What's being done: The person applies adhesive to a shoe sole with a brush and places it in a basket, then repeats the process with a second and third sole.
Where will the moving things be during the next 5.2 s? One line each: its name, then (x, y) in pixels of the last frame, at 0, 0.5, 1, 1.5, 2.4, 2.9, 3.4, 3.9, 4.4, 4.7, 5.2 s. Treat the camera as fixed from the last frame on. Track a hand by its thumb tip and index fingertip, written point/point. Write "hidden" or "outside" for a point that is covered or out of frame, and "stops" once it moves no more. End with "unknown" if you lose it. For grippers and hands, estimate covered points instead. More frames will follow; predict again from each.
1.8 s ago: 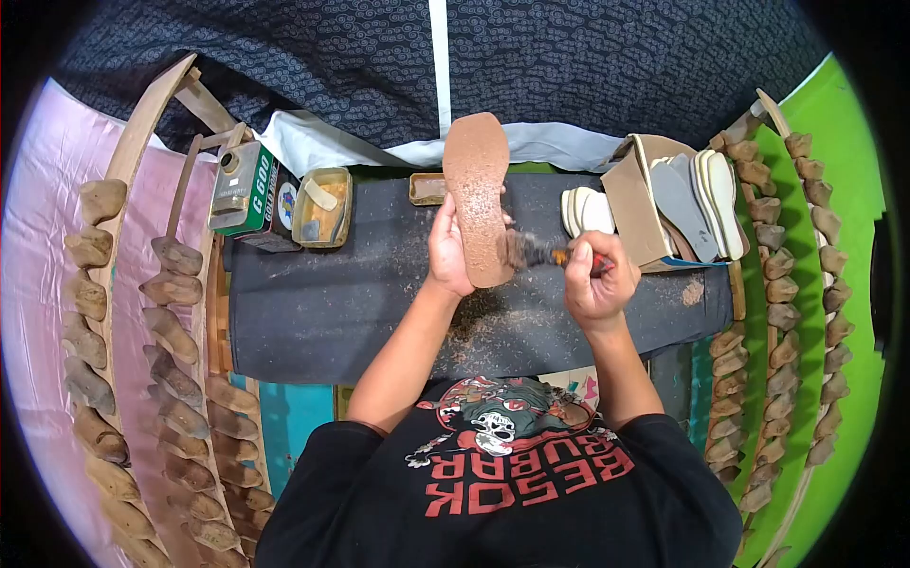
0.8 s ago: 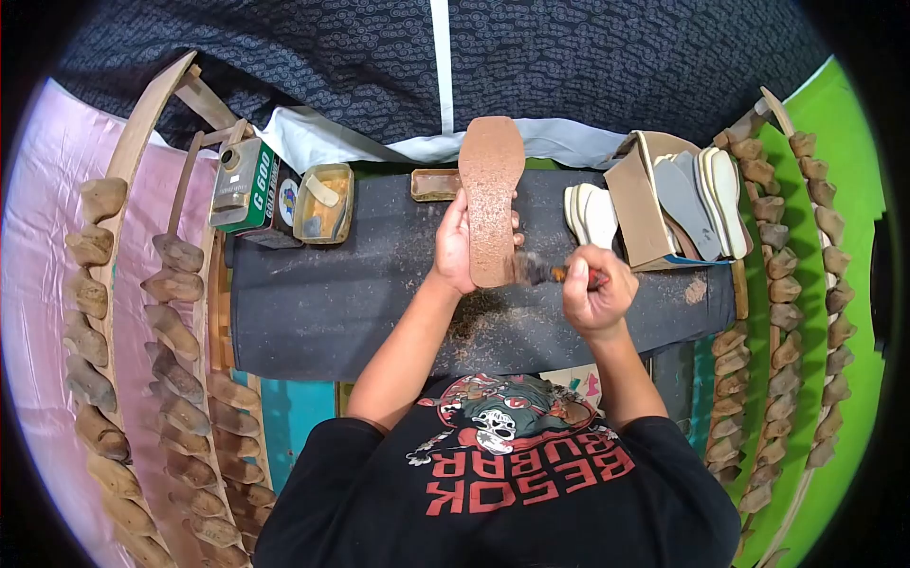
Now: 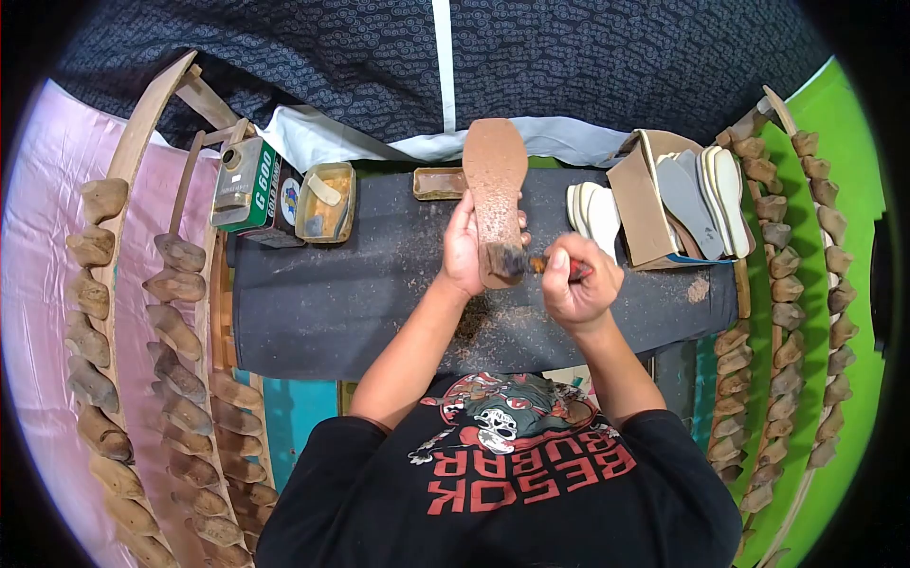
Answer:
brown and grey shoe sole: (495, 202) (483, 199) (487, 203) (481, 206) (484, 208) (484, 204) (469, 203) (485, 206) (505, 207) (507, 205) (478, 249)
glue brush with orange-red handle: (535, 264) (526, 273) (532, 276) (525, 270) (525, 242) (541, 243) (536, 261) (549, 258) (559, 252) (579, 235) (591, 216)
left hand: (464, 191)/(509, 188) (454, 190)/(498, 181) (458, 192)/(503, 185) (459, 198)/(502, 196) (453, 199)/(496, 190) (452, 197)/(491, 183) (439, 198)/(480, 185) (456, 201)/(500, 191) (476, 202)/(516, 192) (477, 202)/(518, 192) (453, 247)/(487, 235)
right hand: (550, 252)/(553, 252) (543, 258)/(547, 258) (550, 258)/(554, 257) (544, 257)/(546, 257) (550, 227)/(550, 228) (567, 229)/(566, 231) (557, 239)/(556, 241) (572, 234)/(567, 236) (579, 232)/(577, 234) (595, 218)/(595, 223) (610, 208)/(608, 207)

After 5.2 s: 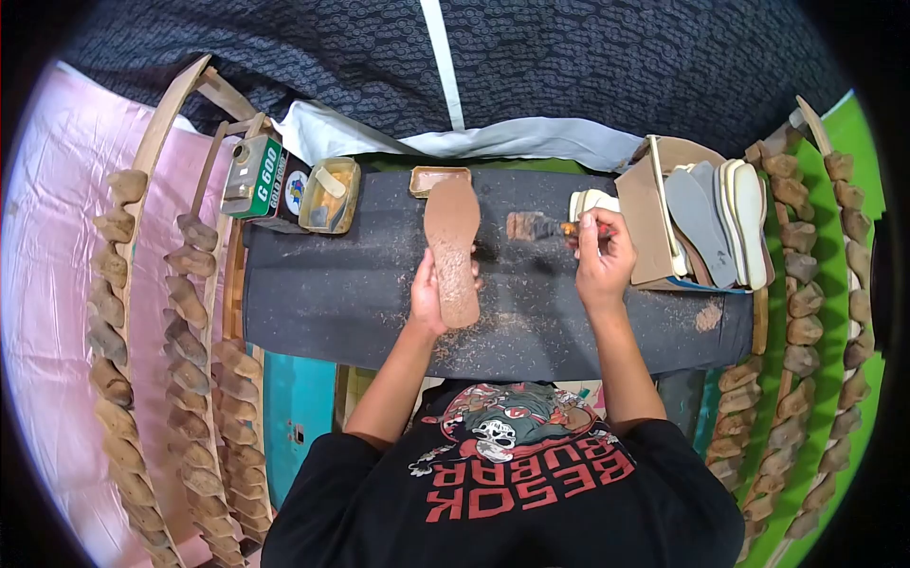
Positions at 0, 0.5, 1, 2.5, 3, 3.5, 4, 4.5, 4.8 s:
brown and grey shoe sole: (452, 253) (389, 303) (356, 283) (396, 404) (372, 487) (351, 509) (351, 507) (398, 497) (395, 495)
glue brush with orange-red handle: (560, 229) (475, 171) (479, 179) (457, 170) stops
left hand: (428, 249)/(463, 239) (359, 314)/(386, 295) (315, 293)/(338, 277) (332, 487)/(352, 449) (337, 553)/(349, 531) (336, 565)/(336, 549) (336, 559)/(335, 545) (377, 530)/(386, 524) (368, 525)/(376, 518)
right hand: (582, 221)/(582, 219) (479, 163)/(481, 168) (491, 170)/(504, 175) (388, 343)/(370, 362) (347, 477)/(351, 477) (314, 495)/(324, 499) (315, 486)/(326, 488) (366, 498)/(386, 492) (372, 499)/(382, 494)

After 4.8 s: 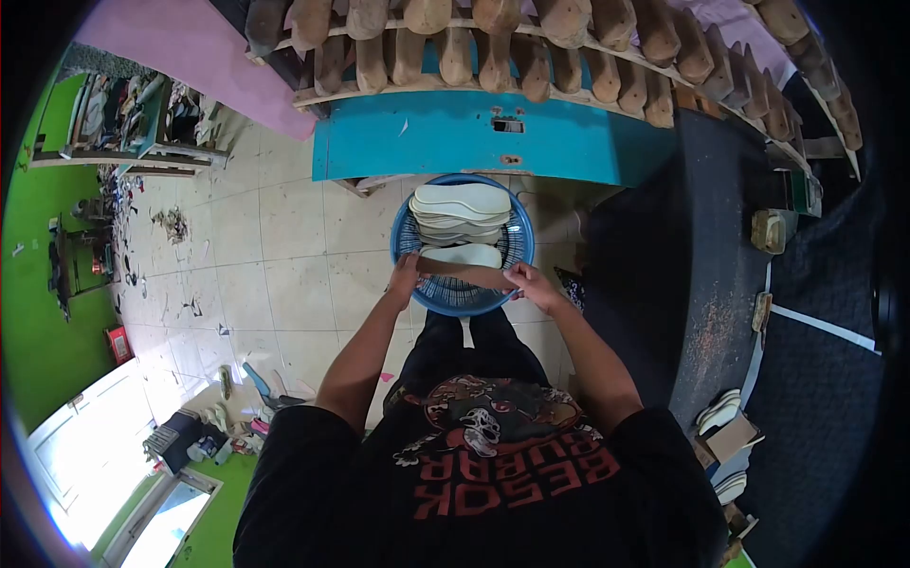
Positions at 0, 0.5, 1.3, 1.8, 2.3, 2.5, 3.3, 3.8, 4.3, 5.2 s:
brown and grey shoe sole: (466, 274) (462, 270) (459, 262) (460, 257) (461, 258) (461, 254) (466, 258) (466, 258) hidden hidden
left hand: (415, 251)/(423, 256) (431, 257)/(423, 245) (448, 283)/(439, 260) (447, 274)/(439, 256) (455, 280)/(443, 262) (452, 280)/(446, 259) (459, 296)/(465, 287) (570, 338)/(572, 327) (682, 372)/(686, 369) (719, 409)/(717, 408)
right hand: (507, 270)/(507, 278) (493, 284)/(495, 269) (488, 281)/(479, 268) (481, 286)/(476, 269) (479, 288)/(472, 266) (478, 287)/(472, 267) (534, 351)/(541, 335) (593, 390)/(593, 379) (697, 409)/(701, 398) (705, 434)/(712, 436)

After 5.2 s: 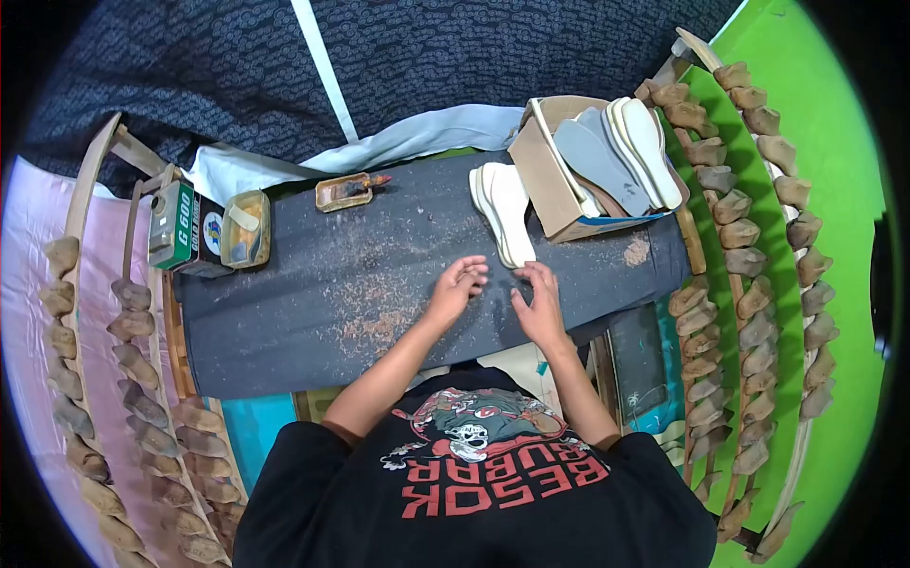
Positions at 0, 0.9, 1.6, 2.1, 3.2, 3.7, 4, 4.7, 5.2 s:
glue brush with orange-red handle: (365, 183) (365, 183) (365, 183) (365, 183) (346, 178) (357, 168) (351, 173) stops
brown and white shoe sole: (510, 214) (508, 214) (479, 244) (452, 260) (388, 294) stops
left hand: (477, 272)/(482, 259) (491, 221)/(485, 212) (473, 223)/(474, 207) (444, 241)/(434, 220) (375, 283)/(359, 262) (364, 281)/(352, 257) (366, 284)/(357, 259) stops
right hand: (517, 294)/(521, 273) (506, 261)/(517, 247) (493, 273)/(499, 270) (471, 251)/(474, 243) (343, 164)/(343, 170) (347, 161)/(354, 159) (339, 167)/(347, 167) stops

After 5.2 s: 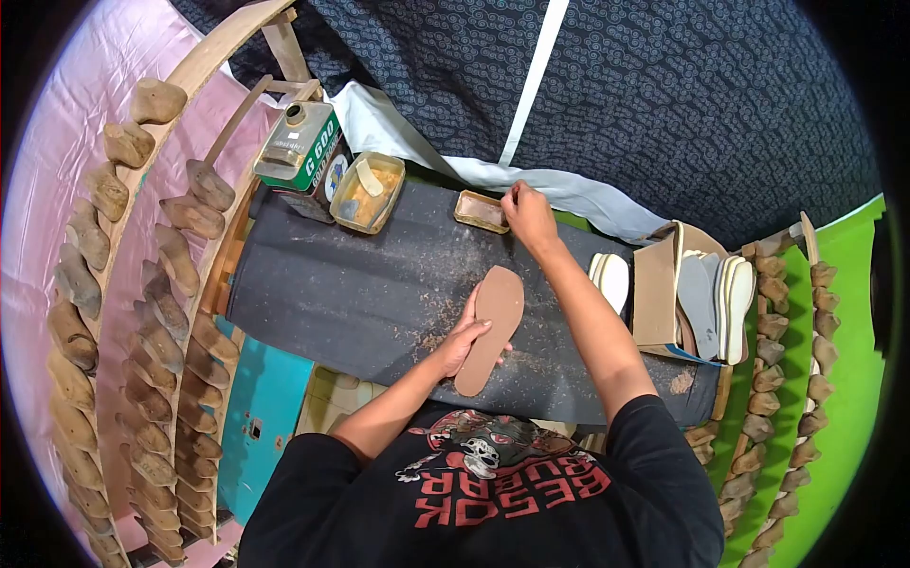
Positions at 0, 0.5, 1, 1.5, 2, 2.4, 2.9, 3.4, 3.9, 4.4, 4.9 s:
glue brush with orange-red handle: (510, 203) (508, 199) (546, 206) (583, 258) (597, 272) (596, 272) (587, 283) (582, 285) (569, 288) stops
brown and white shoe sole: (491, 329) (492, 328) (501, 324) (518, 311) (531, 316) (532, 321) (536, 321) (536, 323) (533, 321) stops
left hand: (492, 323)/(485, 287) (493, 322)/(486, 284) (501, 314)/(493, 279) (512, 287)/(512, 261) (516, 285)/(527, 262) (511, 292)/(530, 271) (506, 291)/(531, 270) (506, 293)/(533, 270) (503, 286)/(540, 277) (511, 289)/(545, 298) (517, 293)/(544, 296)
right hand: (509, 193)/(516, 194) (503, 190)/(511, 189) (557, 194)/(551, 198) (611, 253)/(596, 251) (607, 270)/(604, 268) (606, 268)/(604, 266) (599, 274)/(595, 276) (590, 282)/(590, 278) (577, 289)/(575, 280) (573, 278)/(572, 274) (574, 277)/(570, 272)

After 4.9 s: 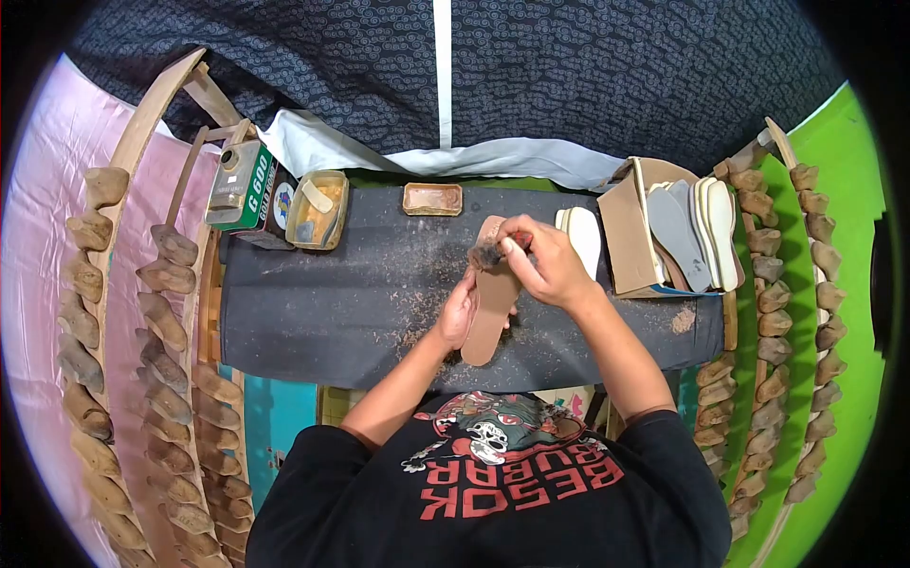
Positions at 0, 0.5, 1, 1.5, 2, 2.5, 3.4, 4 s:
glue brush with orange-red handle: (499, 250) (502, 247) (517, 250) (523, 253) (454, 186) (452, 188) (508, 212) (532, 241)
brown and white shoe sole: (492, 293) (493, 293) (489, 291) (488, 294) (453, 307) (428, 302) (455, 282) (474, 279)
left hand: (472, 271)/(503, 268) (474, 272)/(511, 276) (466, 269)/(506, 271) (464, 271)/(502, 271) (426, 289)/(466, 285) (400, 289)/(437, 281) (428, 259)/(469, 260) (450, 255)/(490, 258)
right hand: (511, 241)/(506, 237) (514, 238)/(512, 231) (527, 245)/(526, 240) (537, 246)/(535, 239) (457, 176)/(459, 177) (447, 178)/(453, 178) (523, 191)/(519, 198) (535, 237)/(539, 234)

